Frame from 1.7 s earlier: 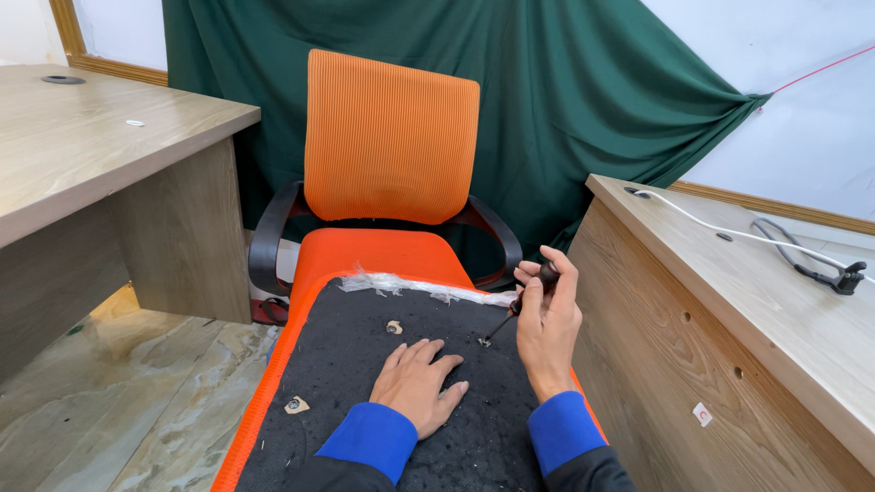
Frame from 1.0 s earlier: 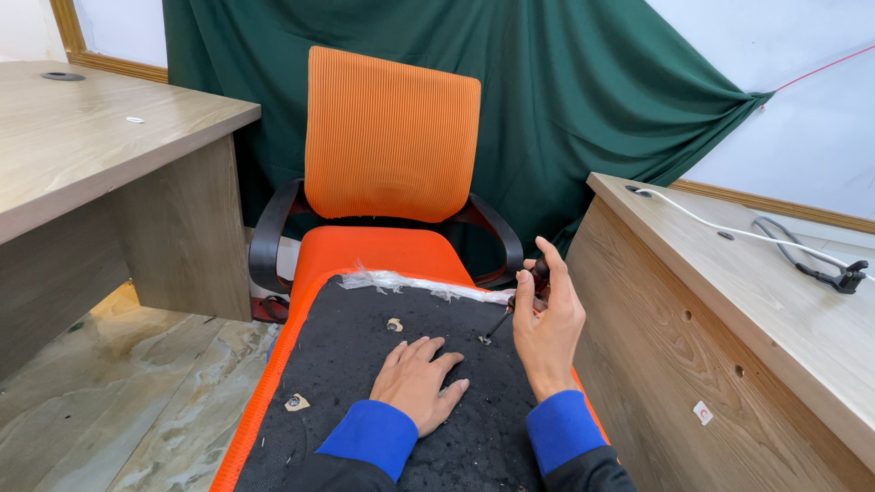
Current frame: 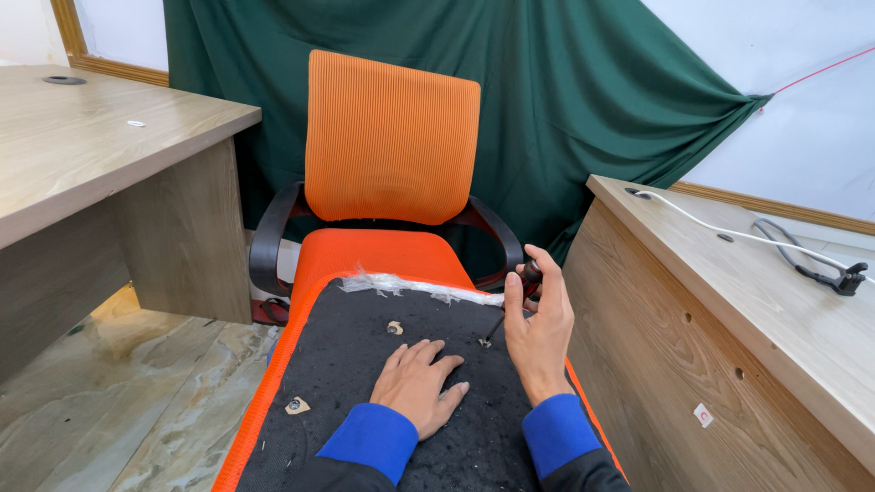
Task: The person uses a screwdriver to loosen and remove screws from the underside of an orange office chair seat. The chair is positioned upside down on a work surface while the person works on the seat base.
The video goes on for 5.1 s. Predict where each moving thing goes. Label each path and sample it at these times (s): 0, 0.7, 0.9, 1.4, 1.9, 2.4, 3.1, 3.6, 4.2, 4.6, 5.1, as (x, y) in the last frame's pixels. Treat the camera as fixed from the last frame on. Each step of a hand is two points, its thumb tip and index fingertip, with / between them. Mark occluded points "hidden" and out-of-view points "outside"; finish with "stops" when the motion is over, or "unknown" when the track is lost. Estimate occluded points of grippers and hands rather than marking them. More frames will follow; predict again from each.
right hand: (515, 277)/(528, 249) (528, 276)/(540, 248) (524, 274)/(542, 242) (535, 275)/(545, 241) (533, 277)/(541, 244) (532, 275)/(545, 245) (512, 278)/(535, 244) (524, 275)/(536, 245) (535, 274)/(543, 246) (530, 272)/(545, 243) (521, 275)/(538, 249)

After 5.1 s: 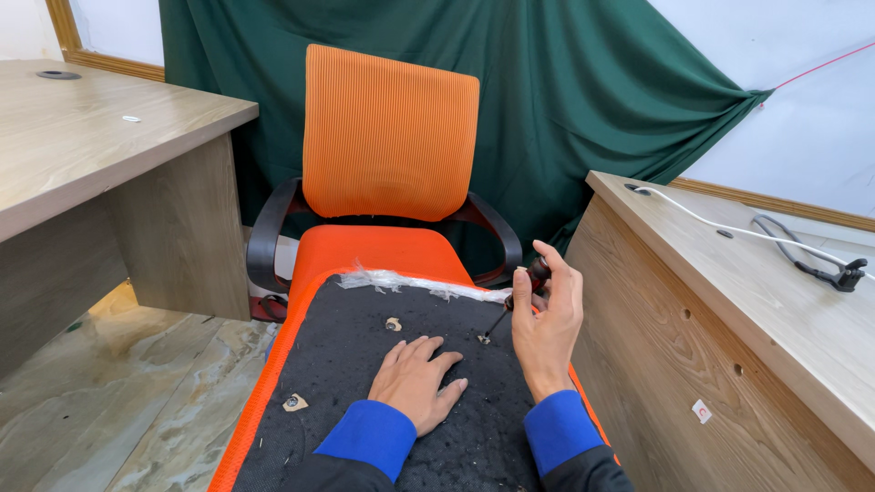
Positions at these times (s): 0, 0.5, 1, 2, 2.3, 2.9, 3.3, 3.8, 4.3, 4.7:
left hand: (462, 385)/(456, 358) (463, 385)/(457, 358) (465, 383)/(455, 346) (467, 381)/(441, 342) stops
right hand: (520, 274)/(537, 248) (531, 271)/(550, 239) (541, 273)/(561, 240) (537, 271)/(549, 235) (524, 272)/(538, 240) (542, 273)/(551, 240) (539, 273)/(546, 239) (536, 273)/(549, 242) (527, 273)/(539, 244) (539, 274)/(556, 238)

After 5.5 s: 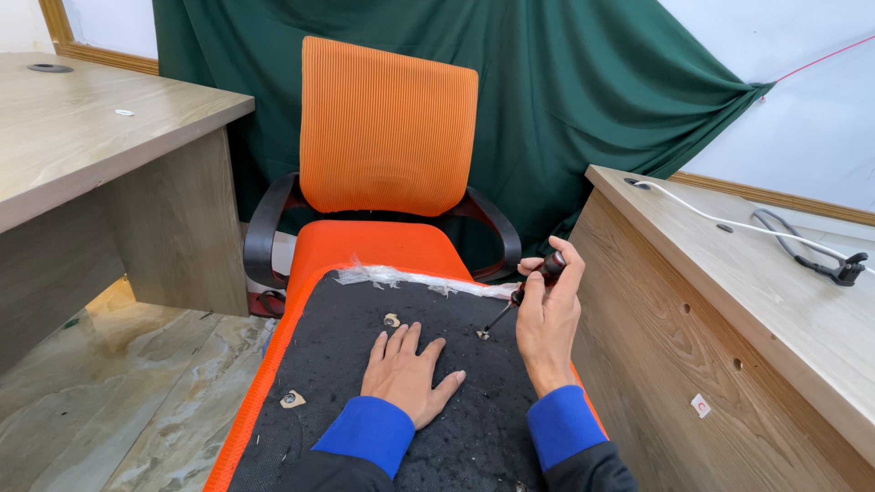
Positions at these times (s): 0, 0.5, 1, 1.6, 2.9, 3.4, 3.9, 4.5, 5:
right hand: (538, 265)/(550, 237) (547, 270)/(556, 235) (537, 269)/(557, 234) (528, 269)/(553, 236) (521, 273)/(546, 238) (519, 270)/(538, 242) (513, 272)/(537, 241) (527, 270)/(547, 236) (535, 270)/(551, 237)

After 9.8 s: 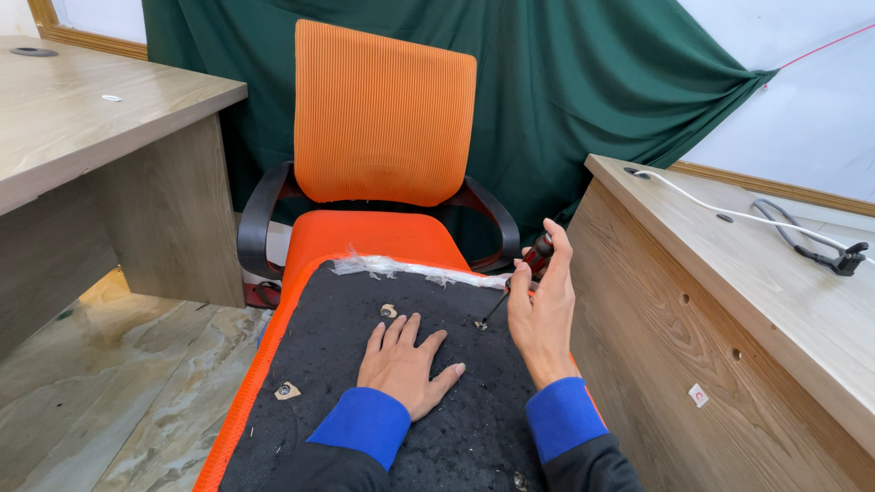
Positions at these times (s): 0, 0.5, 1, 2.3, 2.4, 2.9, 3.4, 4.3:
left hand: (460, 369)/(439, 333) (460, 367)/(443, 332) (469, 368)/(439, 313) (469, 374)/(441, 333) (469, 374)/(444, 330) (469, 373)/(445, 327) (470, 371)/(439, 312) (467, 370)/(438, 331)
right hand: (523, 263)/(548, 221) (530, 256)/(560, 221) stops

